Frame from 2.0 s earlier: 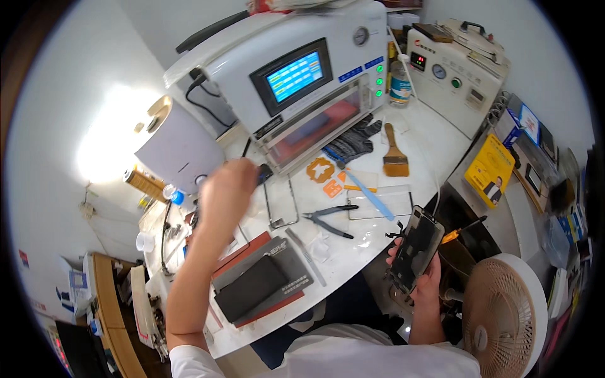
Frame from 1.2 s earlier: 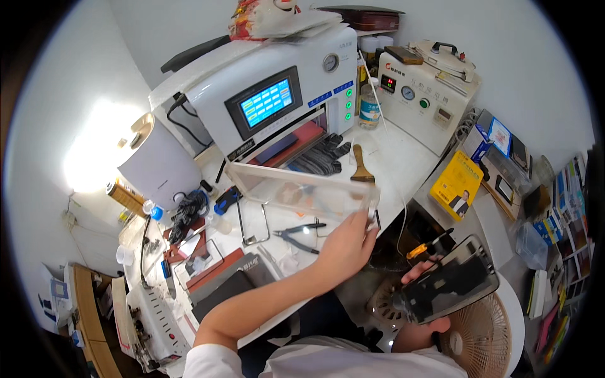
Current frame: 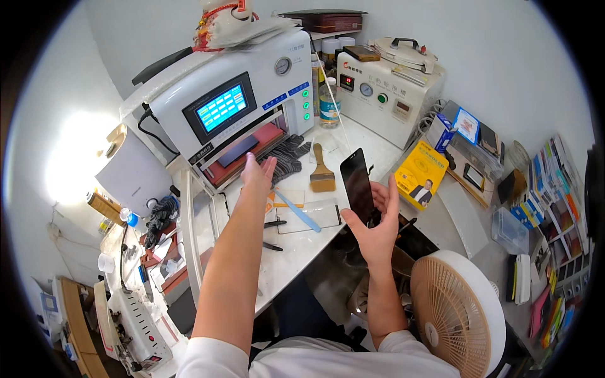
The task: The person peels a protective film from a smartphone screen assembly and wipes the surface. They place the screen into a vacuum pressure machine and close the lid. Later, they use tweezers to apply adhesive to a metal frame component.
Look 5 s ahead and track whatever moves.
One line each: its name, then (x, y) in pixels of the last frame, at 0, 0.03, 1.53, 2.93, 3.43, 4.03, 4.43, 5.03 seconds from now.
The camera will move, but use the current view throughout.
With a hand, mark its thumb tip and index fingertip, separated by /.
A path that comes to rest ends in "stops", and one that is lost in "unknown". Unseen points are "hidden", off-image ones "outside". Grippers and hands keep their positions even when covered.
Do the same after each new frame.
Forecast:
black smartphone screen assembly: (357, 186) (355, 187) (299, 148) (243, 159) (248, 162) stops
red rubber-topped tray: (246, 155) (245, 156) (258, 170) (255, 174) (252, 176) stops
dark rectangular laminating pad: (237, 151) (236, 152) (249, 168) (239, 173) (248, 171) stops
left hand: (247, 152)/(257, 159) (244, 152)/(254, 159) (274, 184)/(279, 182) (272, 188)/(282, 178) (277, 193)/(282, 184) (275, 194)/(282, 183) (276, 194)/(281, 183) (278, 195)/(282, 188)
right hand: (342, 213)/(390, 177) (342, 212)/(390, 176) (304, 154)/(318, 148) (244, 173)/(262, 142) (284, 157)/(290, 155) (282, 168)/(289, 165) (284, 169)/(289, 166) (281, 146)/(264, 141)

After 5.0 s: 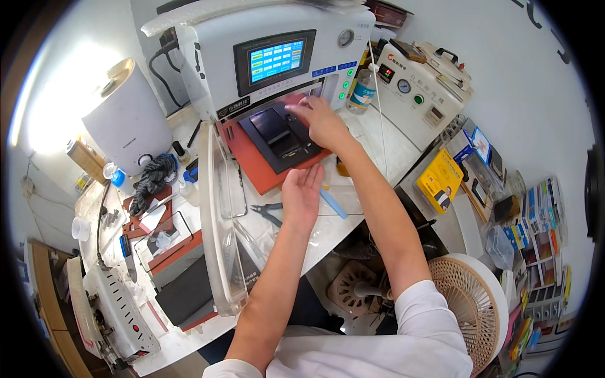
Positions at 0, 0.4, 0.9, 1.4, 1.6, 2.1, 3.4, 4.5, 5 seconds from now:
black smartphone screen assembly: (272, 129) (272, 129) (270, 125) (260, 116) (259, 115) (260, 111) hidden hidden hidden
clear acrylic machine door: (220, 220) (220, 220) (220, 220) (220, 220) (220, 220) (220, 220) (284, 115) (271, 119) (271, 119)
red rubber-topped tray: (277, 144) (280, 142) (278, 136) (268, 124) (267, 123) (266, 120) (276, 121) stops
dark rectangular laminating pad: (279, 137) (278, 136) (273, 129) (262, 120) (261, 119) (261, 115) hidden hidden hidden
left hand: (302, 171)/(306, 164) (302, 171)/(306, 162) (295, 163)/(297, 149) (316, 224)/(281, 191) (315, 296)/(291, 263) (236, 327)/(185, 313) (198, 322)/(181, 311) (213, 319)/(202, 313) (218, 321)/(208, 318)
right hand: (310, 119)/(293, 110) (330, 147)/(331, 156) (307, 137)/(301, 143) (279, 125)/(277, 124) (269, 131)/(274, 124) (268, 128)/(272, 116) (294, 128)/(308, 108) (344, 103)/(364, 94) (225, 183)/(224, 157)

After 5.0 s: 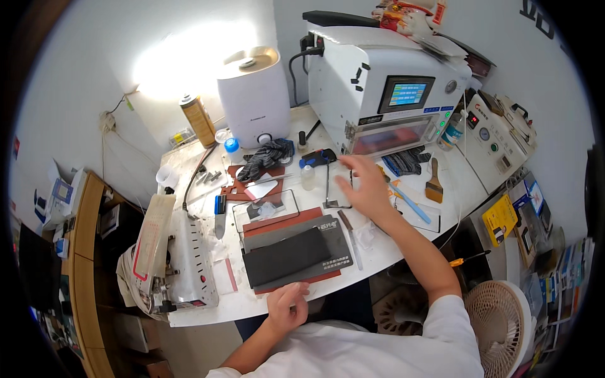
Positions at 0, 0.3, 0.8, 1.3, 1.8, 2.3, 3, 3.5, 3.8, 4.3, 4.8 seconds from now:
gray striped work glove: (266, 158) (266, 158) (266, 158) (265, 149) (359, 155) (434, 178) (476, 181) stops
small translucent dropper bottle: (307, 178) (313, 173) (313, 174) (314, 174) (314, 175) (314, 175) (314, 175) (328, 170) (280, 310) (314, 170) (308, 176)
left hand: (295, 292)/(297, 283) (298, 291)/(296, 281) (304, 290)/(304, 278) (303, 288)/(302, 274) (304, 291)/(304, 276) (295, 291)/(293, 275) (295, 291)/(295, 277) (284, 310)/(289, 304) (292, 312)/(264, 285) (264, 300)/(243, 280) (251, 260)/(241, 239)
right hand: (344, 176)/(349, 156) (308, 183)/(313, 159) (301, 177)/(297, 157) (280, 128)/(277, 122) (369, 145)/(367, 138) (453, 182)/(463, 167) (380, 189)/(382, 177) (320, 181)/(330, 159) (287, 312)/(281, 291) (311, 174)/(317, 154) (365, 191)/(370, 184)

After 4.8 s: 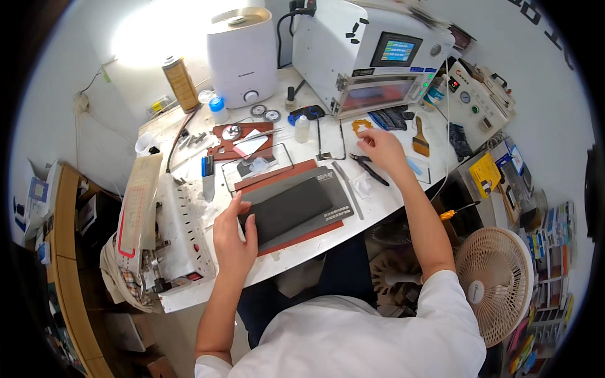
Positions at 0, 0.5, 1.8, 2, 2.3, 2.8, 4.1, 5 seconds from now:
black-bordered phone glass panel: (257, 167) (257, 167) (266, 165) (294, 183) (299, 201) (299, 200) (263, 167) (257, 167)
clear protective film sheet: hidden (363, 140) (265, 288) (263, 288) (263, 283) (266, 280) (268, 289) (248, 259)
crumpled clear film scrap: (259, 165) (259, 165) (259, 165) (259, 165) (259, 165) (261, 159) (260, 287) (239, 265)
left hand: (249, 219)/(239, 194) (238, 225)/(227, 202) (244, 280)/(241, 272) (238, 278)/(237, 267) (238, 274)/(237, 257) (238, 272)/(236, 254) (255, 292)/(254, 284) (241, 269)/(239, 266)
right hand: (358, 146)/(361, 139) (350, 148)/(356, 130) (291, 157)/(293, 146) (329, 170)/(322, 168) (322, 169)/(326, 165) (267, 163)/(277, 162) (264, 183)/(261, 159) (384, 161)/(387, 162)

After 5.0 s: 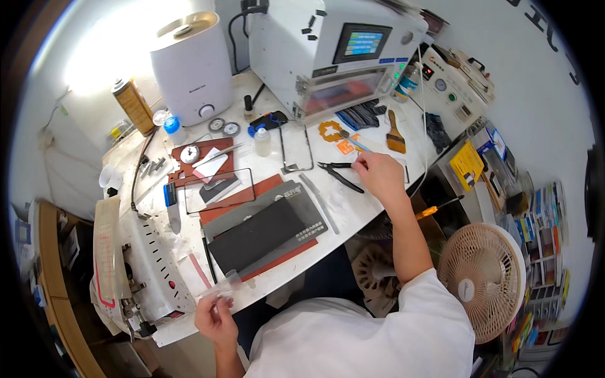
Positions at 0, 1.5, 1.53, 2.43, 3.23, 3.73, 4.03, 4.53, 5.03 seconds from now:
clear protective film sheet: (225, 286) (226, 276) (227, 275) (242, 288) (267, 299) (247, 317) (239, 371) outside hidden
crumpled clear film scrap: (217, 294) (219, 286) (219, 285) (232, 293) (264, 298) (241, 357) (235, 374) outside hidden
left hand: (220, 298)/(218, 295) (218, 292)/(217, 289) (218, 291)/(217, 289) (230, 295)/(228, 291) (268, 295)/(275, 291) (258, 324)/(264, 313) (233, 375)/(233, 371) outside outside
right hand: (355, 164)/(359, 164) (357, 177)/(362, 175) (356, 180)/(361, 179) (370, 203)/(376, 198) (278, 305)/(265, 282) (278, 332)/(261, 324) (279, 341)/(260, 337) (275, 355)/(258, 351) (283, 367)/(267, 364)

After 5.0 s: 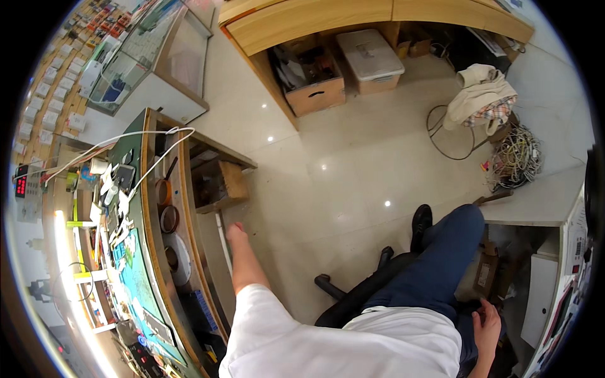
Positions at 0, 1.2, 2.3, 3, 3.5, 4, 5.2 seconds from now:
left hand: (233, 222)/(236, 222) (444, 192)/(435, 185) (540, 295)/(544, 289) (541, 292)/(544, 283) (539, 303)/(546, 289) (534, 313)/(544, 298) unknown

